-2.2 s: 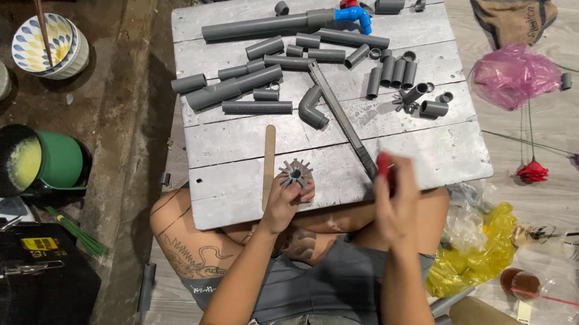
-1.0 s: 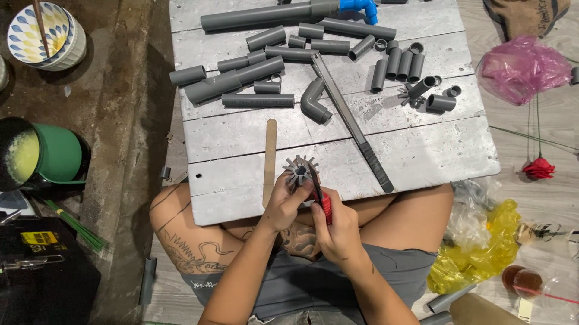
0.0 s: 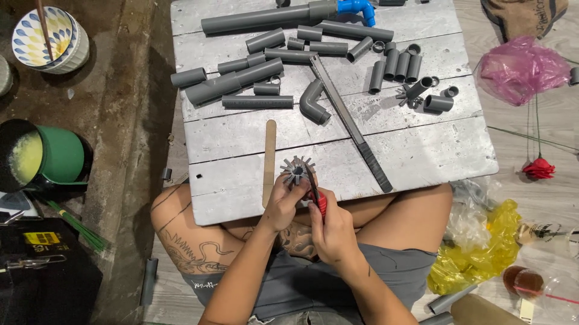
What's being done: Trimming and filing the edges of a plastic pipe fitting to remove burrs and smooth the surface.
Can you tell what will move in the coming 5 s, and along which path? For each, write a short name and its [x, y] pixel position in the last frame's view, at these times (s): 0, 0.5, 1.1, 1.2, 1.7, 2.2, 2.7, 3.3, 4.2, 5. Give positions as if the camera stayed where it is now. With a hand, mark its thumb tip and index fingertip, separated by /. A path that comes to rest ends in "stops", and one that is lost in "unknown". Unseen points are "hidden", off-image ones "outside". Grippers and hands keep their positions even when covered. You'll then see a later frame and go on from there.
gray pipe fitting with flared spikes: [298, 172] [297, 171] [296, 170] [295, 168] [294, 169] [295, 170] [290, 167] [290, 170] [293, 167] [310, 166]
red-handled knife: [318, 197] [319, 198] [320, 198] [318, 201] [319, 198] [322, 198] [324, 205] [373, 201] [408, 136] [408, 136]
hacksaw blade with taped handle: [350, 124] [350, 124] [350, 124] [350, 124] [350, 124] [350, 124] [350, 124] [350, 124] [351, 124] [331, 143]
left hand: [307, 178]/[309, 196] [307, 179]/[303, 201] [300, 187]/[305, 185] [299, 181]/[304, 181] [299, 182]/[307, 180] [300, 184]/[304, 187] [293, 181]/[296, 171] [298, 181]/[307, 178] [295, 173]/[301, 178] [317, 174]/[322, 176]
right hand: [312, 201]/[307, 196] [312, 203]/[310, 201] [315, 208]/[314, 198] [315, 212]/[313, 202] [315, 212]/[313, 206] [317, 209]/[316, 206] [318, 214]/[318, 212] [363, 204]/[362, 198] [372, 165]/[377, 143] [330, 208]/[332, 195]

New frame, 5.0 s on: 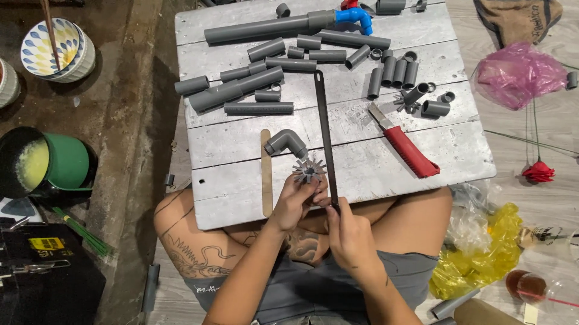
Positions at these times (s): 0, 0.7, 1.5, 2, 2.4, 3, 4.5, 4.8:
gray pipe fitting with flared spikes: [309, 172] [311, 173] [310, 173] [307, 172] [303, 168] [298, 165] [303, 182] [307, 181]
hacksaw blade with taped handle: [328, 149] [322, 150] [322, 149] [318, 153] [316, 154] [317, 163] [335, 157] [336, 161]
left hand: [316, 180]/[322, 181] [317, 186]/[318, 185] [316, 187]/[319, 188] [315, 185]/[316, 187] [310, 177]/[315, 179] [303, 173]/[314, 172] [321, 190]/[320, 183] [320, 186]/[325, 184]
right hand: [329, 214]/[331, 201] [326, 208]/[327, 203] [325, 209]/[326, 201] [324, 210]/[324, 202] [322, 210]/[321, 203] [325, 220]/[326, 212] [333, 207]/[324, 213] [335, 207]/[321, 214]

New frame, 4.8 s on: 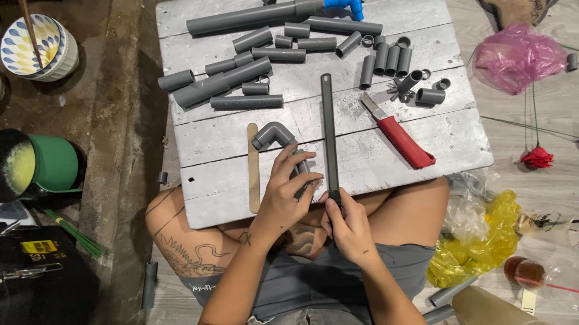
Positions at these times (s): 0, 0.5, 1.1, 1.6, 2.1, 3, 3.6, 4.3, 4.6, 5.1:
hacksaw blade with taped handle: [331, 153] [333, 173] [331, 174] [331, 174] [330, 175] [329, 174] [346, 160] [334, 176] stops
right hand: [332, 200]/[318, 207] [334, 205]/[321, 213] [333, 203]/[323, 212] [331, 203]/[322, 211] [328, 203]/[319, 213] [325, 200]/[315, 209] [349, 198]/[332, 206] [331, 210]/[321, 209] [331, 205]/[320, 212] [327, 205]/[318, 213]

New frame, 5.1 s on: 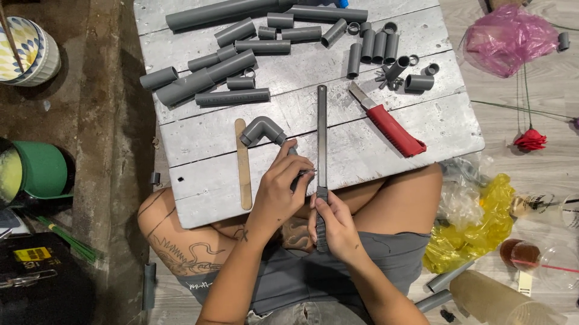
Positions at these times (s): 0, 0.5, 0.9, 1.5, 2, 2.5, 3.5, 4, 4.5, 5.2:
right hand: [320, 198]/[311, 207] [321, 199]/[311, 207] [321, 200]/[311, 208] [319, 198]/[308, 206] [319, 196]/[309, 203] [319, 190]/[309, 197] [320, 189]/[310, 197] [320, 187]/[309, 194] [319, 187]/[308, 196] [317, 191]/[306, 200]

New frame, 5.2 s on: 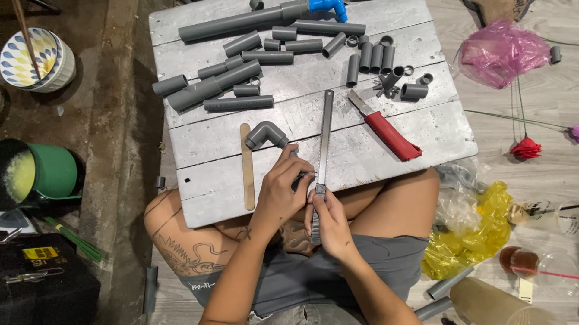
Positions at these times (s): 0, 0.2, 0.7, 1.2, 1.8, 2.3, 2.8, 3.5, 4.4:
gray pipe fitting with flared spikes: [299, 172] [299, 172] [296, 174] [296, 181] [304, 187] [309, 185] [304, 186] stops
hacksaw blade with taped handle: [322, 167] [323, 165] [341, 150] [342, 123] [341, 116] stops
left hand: [311, 174]/[312, 175] [311, 173]/[312, 174] [310, 172]/[310, 174] [297, 169]/[305, 180] [295, 173]/[303, 174] [302, 183]/[304, 167] [298, 188]/[295, 181] [292, 186]/[293, 184] [289, 187]/[291, 178]
right hand: [318, 196]/[307, 204] [317, 191]/[306, 199] [342, 185]/[331, 184] [360, 155]/[359, 149] [311, 196]/[305, 169] [319, 184]/[312, 174] [316, 186]/[309, 176] stops

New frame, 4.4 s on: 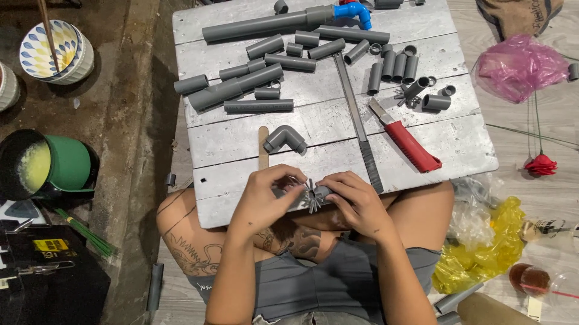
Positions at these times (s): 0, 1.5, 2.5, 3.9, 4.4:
gray pipe fitting with flared spikes: [316, 194] [319, 206] [317, 203] [317, 200] [316, 197]
left hand: [301, 192]/[304, 183] [314, 212]/[314, 186] [300, 197]/[309, 178] [308, 194]/[305, 190] [305, 185]/[301, 186]

